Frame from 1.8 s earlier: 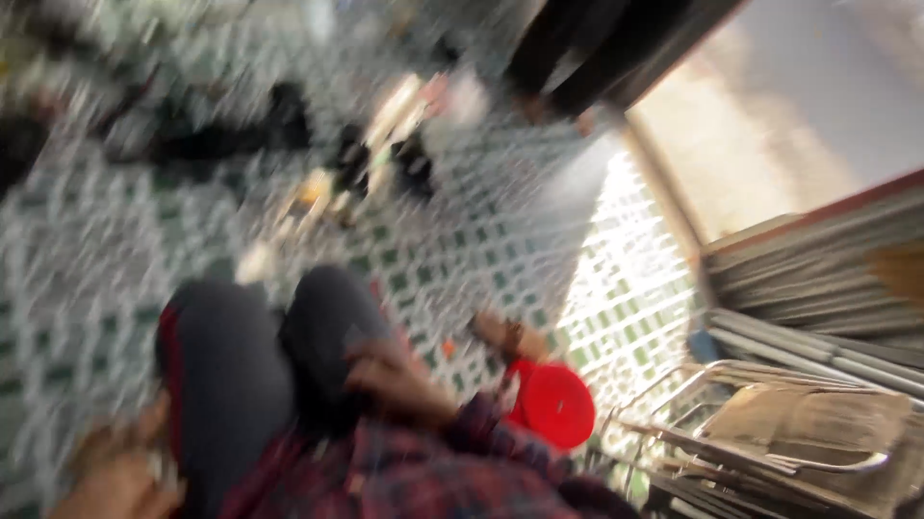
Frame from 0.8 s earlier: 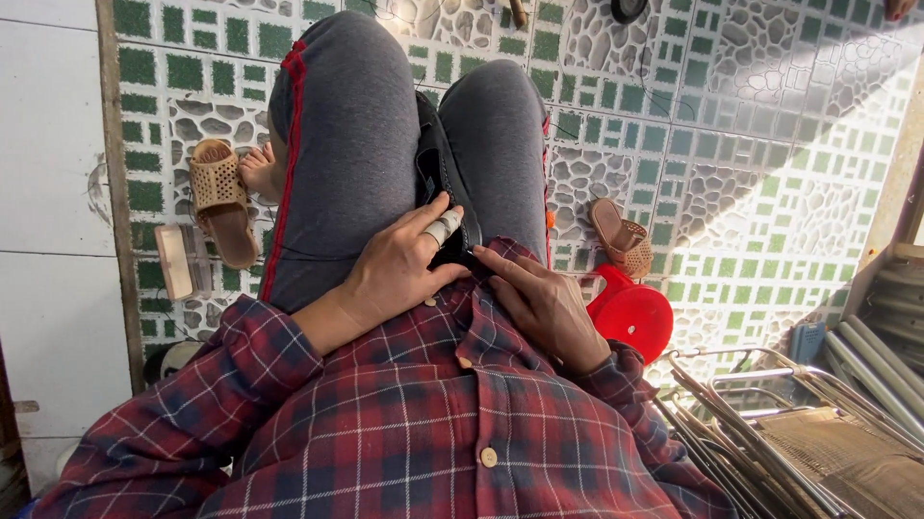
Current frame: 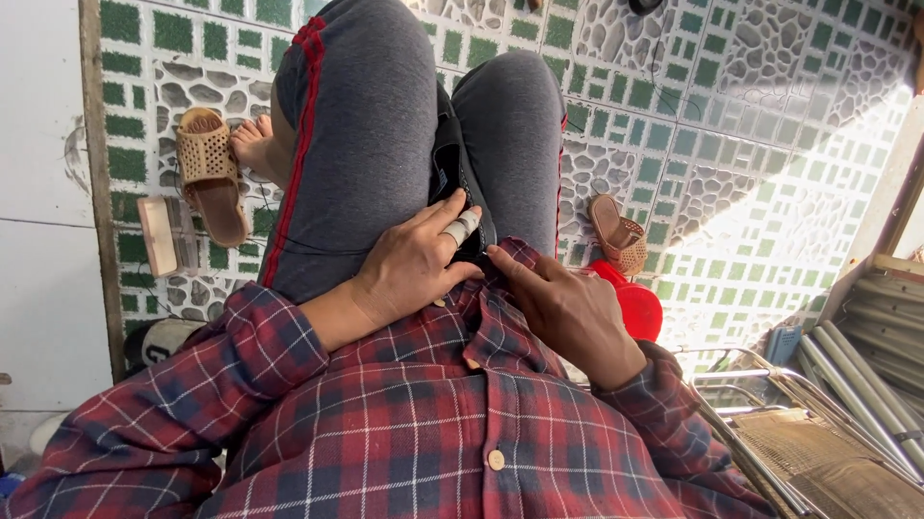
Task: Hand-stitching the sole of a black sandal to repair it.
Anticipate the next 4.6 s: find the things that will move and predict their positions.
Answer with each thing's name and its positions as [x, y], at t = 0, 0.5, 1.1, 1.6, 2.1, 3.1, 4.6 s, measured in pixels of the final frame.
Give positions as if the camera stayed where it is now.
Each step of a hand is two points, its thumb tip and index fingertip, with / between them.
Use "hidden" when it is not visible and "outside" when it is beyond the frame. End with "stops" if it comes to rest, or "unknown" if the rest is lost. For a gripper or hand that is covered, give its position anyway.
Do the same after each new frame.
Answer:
black sandal with stitched sole: [455, 170] [458, 188] [422, 180] [326, 142] [321, 130] hidden [396, 178]
wooden-handled stitching awl: hidden hidden hidden hidden [469, 265] [498, 281] [526, 279]
left hand: [471, 270]/[476, 210] [475, 274]/[477, 213] [391, 272]/[413, 244] [312, 221]/[321, 234] [309, 185]/[315, 200] unknown
right hand: [523, 281]/[493, 247] [511, 282]/[483, 255] [491, 292]/[477, 261] [455, 288]/[448, 261] [449, 287]/[443, 258] [477, 296]/[481, 283] [513, 287]/[502, 279]

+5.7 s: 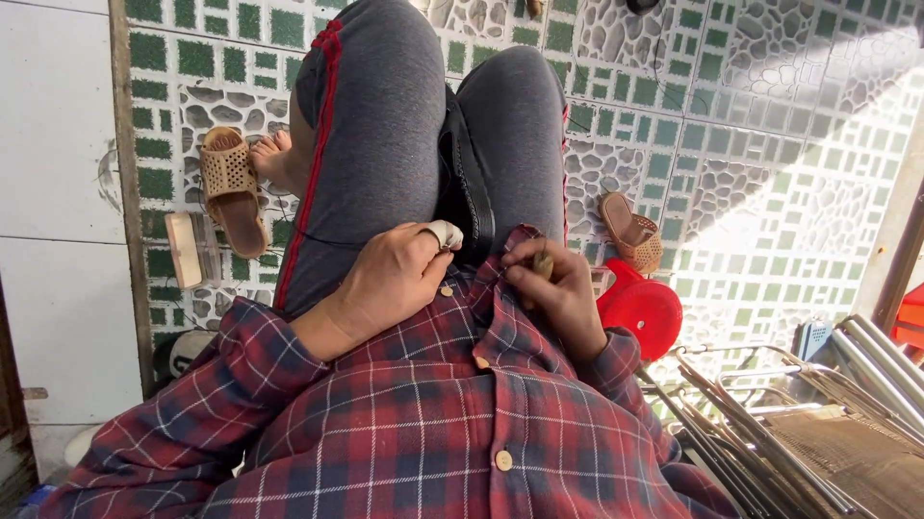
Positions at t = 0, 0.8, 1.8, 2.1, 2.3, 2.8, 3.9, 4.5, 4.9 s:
black sandal with stitched sole: [466, 176] [465, 184] [474, 231] [472, 235] [471, 235] [460, 197] [461, 183] stops
wooden-handled stitching awl: [541, 264] [489, 271] [535, 256] [531, 263] [528, 263] [562, 249] hidden hidden hidden
black stitching thread: [339, 242] [338, 249] hidden hidden hidden hidden [349, 208] stops
left hand: [453, 257]/[439, 256] [460, 244]/[453, 265] [451, 204]/[459, 200] [506, 126]/[508, 144] [502, 119]/[506, 135] [415, 218]/[429, 225] [487, 282]/[473, 220] stops
right hand: [508, 273]/[508, 258] [492, 291]/[488, 269] [496, 266]/[500, 261] [495, 274]/[498, 273] [492, 275]/[497, 273] [558, 257]/[533, 228] [526, 279]/[493, 253] [532, 275]/[502, 252] [523, 288]/[502, 258]

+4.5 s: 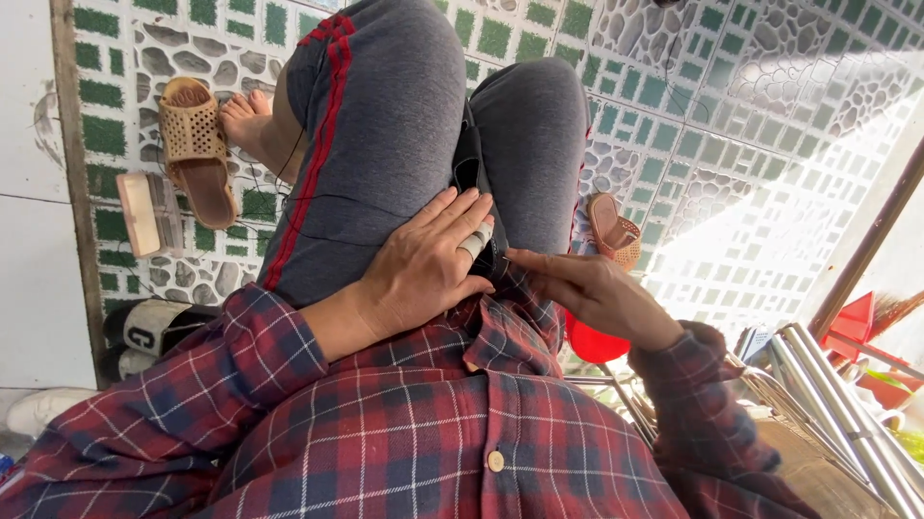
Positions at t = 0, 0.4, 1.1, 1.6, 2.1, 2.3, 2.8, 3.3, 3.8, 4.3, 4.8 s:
black sandal with stitched sole: [474, 176] [469, 176] [465, 175] [468, 172] [498, 121] [497, 122] [491, 115] [495, 118] [491, 115] [480, 115] [506, 133]
wooden-handled stitching awl: hidden hidden hidden hidden hidden hidden hidden [486, 240] [484, 240] [552, 268] [564, 285]
black stitching thread: [354, 202] [354, 202] [354, 202] [354, 202] [355, 187] [355, 182] [342, 219] [343, 224] [343, 230] [343, 236] [359, 232]
left hand: [486, 288]/[482, 221] [482, 283]/[482, 221] [488, 283]/[479, 224] [492, 280]/[472, 230] [495, 266]/[501, 218] [482, 260]/[472, 233] [453, 257]/[434, 263] [460, 264]/[429, 272] [468, 234]/[447, 245] [479, 241]/[484, 222] [465, 268]/[447, 262]
right hand: [539, 287]/[510, 260] [526, 297]/[507, 263] [539, 285]/[500, 260] [511, 279]/[493, 257] [516, 287]/[498, 265] [507, 269]/[495, 246] [504, 266]/[494, 241] [502, 260]/[494, 235] [501, 262]/[493, 236] [572, 301]/[556, 272] [529, 285]/[534, 267]

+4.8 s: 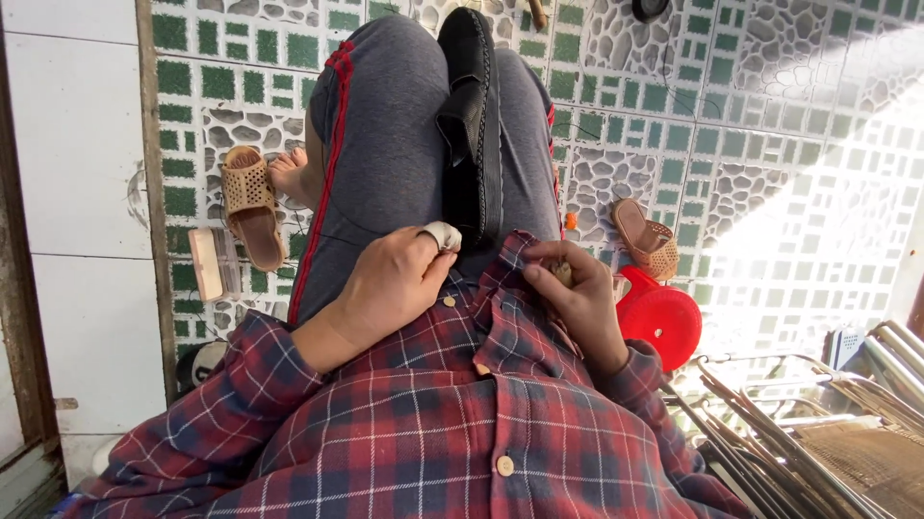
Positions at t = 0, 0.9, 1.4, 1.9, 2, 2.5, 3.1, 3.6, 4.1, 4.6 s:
black sandal with stitched sole: [471, 130] [477, 130] [477, 130] [479, 133] [476, 126] [477, 150] [475, 179] [470, 135] stops
wooden-handled stitching awl: [560, 268] [517, 308] [500, 261] [624, 227] [561, 256] [542, 265] [533, 266] [578, 247] hidden hidden
black stitching thread: [354, 231] [358, 219] [365, 216] [421, 216] [433, 216] [494, 217] [508, 208] [444, 223] [389, 235] [363, 223]
left hand: [456, 257]/[440, 255] [487, 275]/[474, 285] [466, 250]/[465, 266] [467, 244]/[460, 239] [466, 247]/[456, 251] [505, 156]/[498, 176] [566, 89]/[545, 111] [476, 212]/[492, 134] [157, 161]/[120, 100] [484, 274]/[471, 198]
right hand: [527, 272]/[530, 256] [488, 319]/[484, 305] [522, 282]/[505, 262] [629, 235]/[644, 200] [530, 260]/[548, 214] [502, 268]/[508, 267] [499, 274]/[505, 281] [531, 269]/[528, 266] [528, 275]/[517, 234] [518, 277]/[499, 241]

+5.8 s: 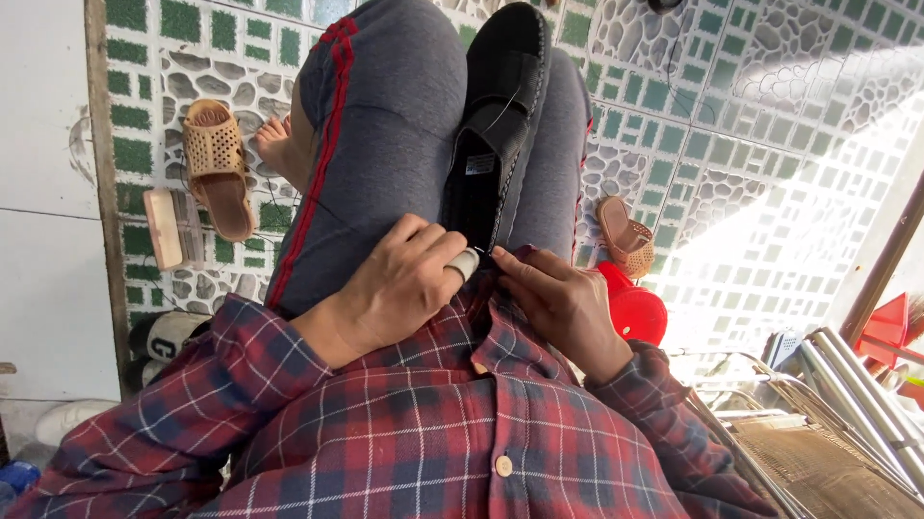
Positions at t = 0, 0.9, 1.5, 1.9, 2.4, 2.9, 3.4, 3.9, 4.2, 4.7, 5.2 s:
black sandal with stitched sole: [498, 133] [509, 131] [509, 133] [507, 135] [507, 135] [503, 136] [507, 143] [501, 193] [504, 148] [504, 148] [496, 141]
wooden-handled stitching awl: [487, 254] [499, 258] [567, 294] [541, 308] [504, 272] [531, 272] [559, 272] [552, 271] [576, 288] [505, 258] hidden
black stitching thread: [426, 176] [417, 145] [413, 169] [411, 171] [410, 175] [409, 179] [505, 256] [531, 223] [479, 218] [403, 211] [372, 207]
left hand: [459, 286]/[449, 265] [483, 265]/[478, 253] [485, 270]/[472, 269] [508, 277]/[482, 282] [488, 255]/[478, 270] [479, 264]/[465, 254] [487, 247]/[492, 249] [587, 121]/[572, 143] [523, 248]/[530, 249] [247, 63]/[233, 63] [490, 278]/[497, 203]
right hand: [505, 282]/[491, 255] [530, 284]/[509, 252] [535, 293]/[543, 278] [502, 306]/[510, 296] [525, 298]/[510, 275] [653, 245]/[670, 204] [518, 283]/[520, 277] [518, 278]/[517, 281] [539, 301]/[539, 299] [529, 295]/[519, 257] [530, 291]/[512, 254]

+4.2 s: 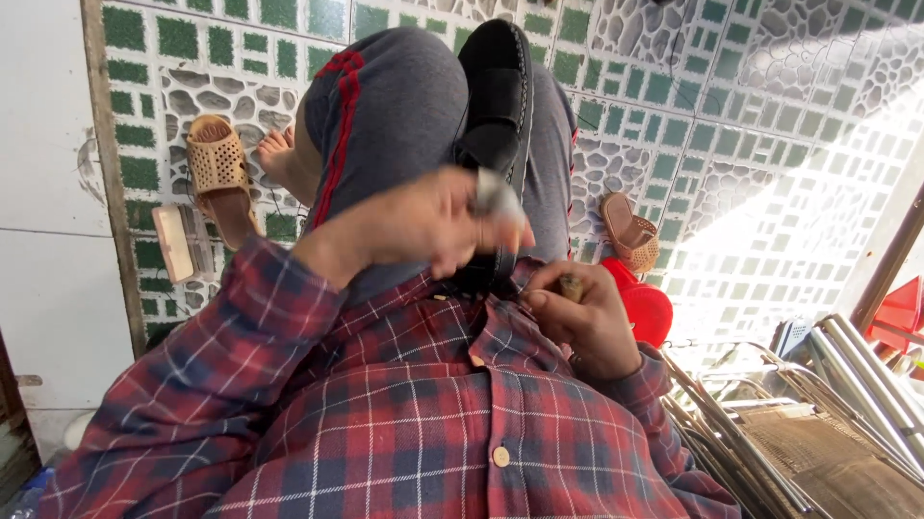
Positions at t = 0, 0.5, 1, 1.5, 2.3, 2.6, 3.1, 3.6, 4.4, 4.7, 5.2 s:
black sandal with stitched sole: [494, 144] [494, 144] [489, 137] [484, 143] [501, 145] [497, 140] [501, 140] [492, 139] [502, 126] [496, 123] [499, 130]
wooden-handled stitching awl: [570, 284] [500, 255] hidden hidden [484, 262] [494, 258] [492, 263] [558, 293] [572, 278] [566, 287] [528, 290]
black stitching thread: [471, 216] [395, 210] [358, 207] [358, 207] [332, 210] [332, 242] [344, 223] [344, 244] [363, 209] [368, 209] [363, 214]
left hand: [509, 245]/[519, 246] [233, 68]/[218, 68] [486, 275]/[490, 199] [481, 279]/[486, 210] [449, 271]/[428, 280] [466, 306]/[464, 302] [482, 270]/[463, 267] [490, 247]/[490, 234] [489, 257]/[488, 252] [491, 247]/[491, 247] [488, 258]/[467, 269]
right hand: [532, 298]/[532, 296] [524, 291]/[513, 253] [525, 287]/[506, 250] [546, 287]/[498, 255] [500, 287]/[487, 257] [507, 283]/[498, 257] [520, 288]/[501, 258] [577, 331]/[563, 296] [535, 279]/[541, 279] [523, 297]/[532, 284] [510, 299]/[510, 275]

